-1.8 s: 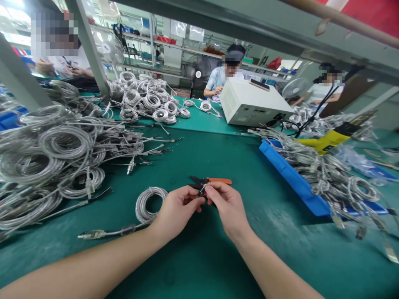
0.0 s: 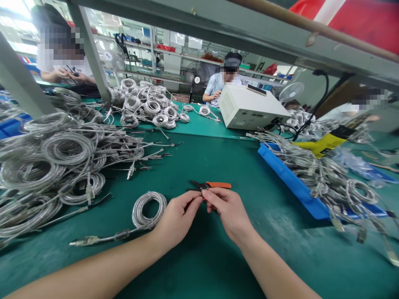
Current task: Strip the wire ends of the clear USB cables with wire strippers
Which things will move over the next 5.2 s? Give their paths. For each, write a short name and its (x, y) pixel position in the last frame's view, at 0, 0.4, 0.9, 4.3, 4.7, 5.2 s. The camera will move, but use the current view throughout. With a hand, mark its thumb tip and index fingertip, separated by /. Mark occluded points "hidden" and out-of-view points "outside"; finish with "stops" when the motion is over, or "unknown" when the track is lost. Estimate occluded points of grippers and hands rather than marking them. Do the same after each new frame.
left hand: (202, 196)/(209, 203) (201, 195)/(203, 206) (203, 197)/(204, 207) (198, 190)/(200, 197) (205, 193)/(203, 203) (207, 195)/(208, 205)

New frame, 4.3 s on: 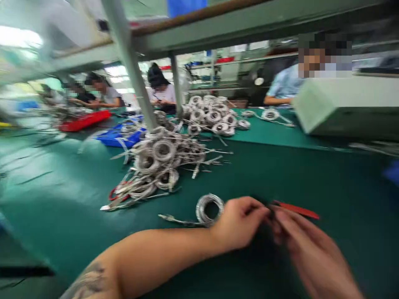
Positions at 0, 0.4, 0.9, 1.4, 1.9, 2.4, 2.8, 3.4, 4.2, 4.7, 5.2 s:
coiled clear USB cable: (209, 210) (218, 214) (222, 215) (224, 235) (239, 267) (238, 271) (236, 259) (232, 248) outside outside outside
left hand: (273, 211)/(275, 221) (287, 218)/(282, 230) (291, 222)/(291, 235) (341, 255)/(323, 274) (278, 209)/(271, 217) (296, 228)/(290, 237) (248, 279)/(246, 241) (235, 273)/(238, 261) (309, 230)/(303, 244) (301, 215)/(291, 228) (294, 212)/(284, 220)

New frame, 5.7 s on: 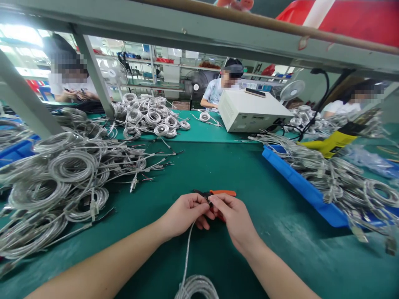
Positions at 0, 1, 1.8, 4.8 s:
coiled clear USB cable: (197, 290) outside outside (139, 291)
left hand: (216, 202)/(209, 209) (206, 187)/(203, 187) (203, 186)/(201, 187) (183, 163)/(181, 167)
right hand: (210, 196)/(212, 206) (198, 223)/(190, 235) (199, 235)/(192, 246) unknown

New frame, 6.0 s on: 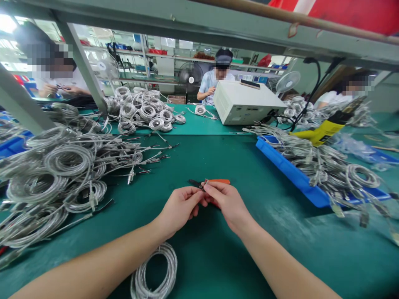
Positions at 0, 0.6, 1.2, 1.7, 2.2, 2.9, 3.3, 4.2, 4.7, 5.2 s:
coiled clear USB cable: (155, 272) (154, 276) (155, 274) (155, 272) (157, 271) (153, 256) (150, 272) (152, 275) stops
left hand: (207, 189)/(206, 201) (206, 188)/(205, 201) (203, 191)/(205, 200) (208, 193)/(206, 199) (207, 185)/(206, 193) (207, 188)/(203, 195) (203, 184)/(198, 189) (204, 185)/(201, 191) (204, 186)/(200, 193) (203, 186)/(199, 190)
right hand: (203, 185)/(200, 186) (203, 185)/(204, 194) (206, 185)/(207, 193) (201, 186)/(200, 194) (207, 183)/(204, 186) (206, 184)/(205, 190) (205, 182)/(202, 185) (206, 183)/(205, 188) stops

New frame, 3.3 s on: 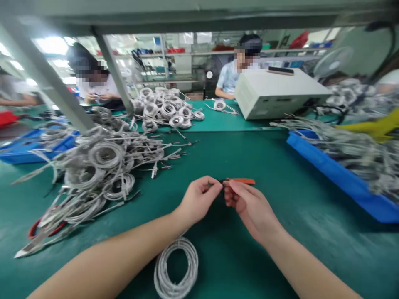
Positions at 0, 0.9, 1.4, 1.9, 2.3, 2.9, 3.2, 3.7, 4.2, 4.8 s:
red-handled wire strippers: (233, 183) (233, 183) (233, 183) (233, 183) (230, 192) (235, 189) (230, 195) (227, 195) stops
left hand: (229, 184)/(223, 190) (229, 186)/(225, 192) (229, 187)/(225, 194) (229, 187)/(223, 190) (216, 176)/(208, 183) (212, 173)/(206, 179) (211, 173)/(205, 180) (213, 174)/(207, 181) stops
right hand: (231, 183)/(226, 185) (231, 184)/(230, 189) (230, 184)/(228, 189) (229, 184)/(227, 189) (229, 209)/(232, 181) (235, 181)/(226, 188) (225, 191)/(222, 199) (218, 201)/(217, 198) (217, 203)/(219, 203) (219, 202)/(219, 205)

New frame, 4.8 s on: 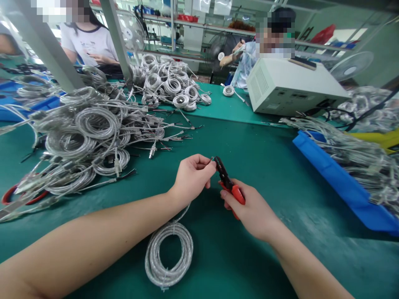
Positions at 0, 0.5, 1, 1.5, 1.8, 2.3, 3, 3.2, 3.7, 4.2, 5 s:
right hand: (221, 191)/(220, 193) (222, 191)/(219, 191) (222, 191)/(222, 193) (223, 191)/(225, 197) (223, 191)/(224, 195) (223, 191)/(223, 195) (223, 191)/(222, 194) (223, 191)/(222, 194) (223, 191)/(222, 194) (223, 189)/(223, 194) (231, 186)/(233, 185)

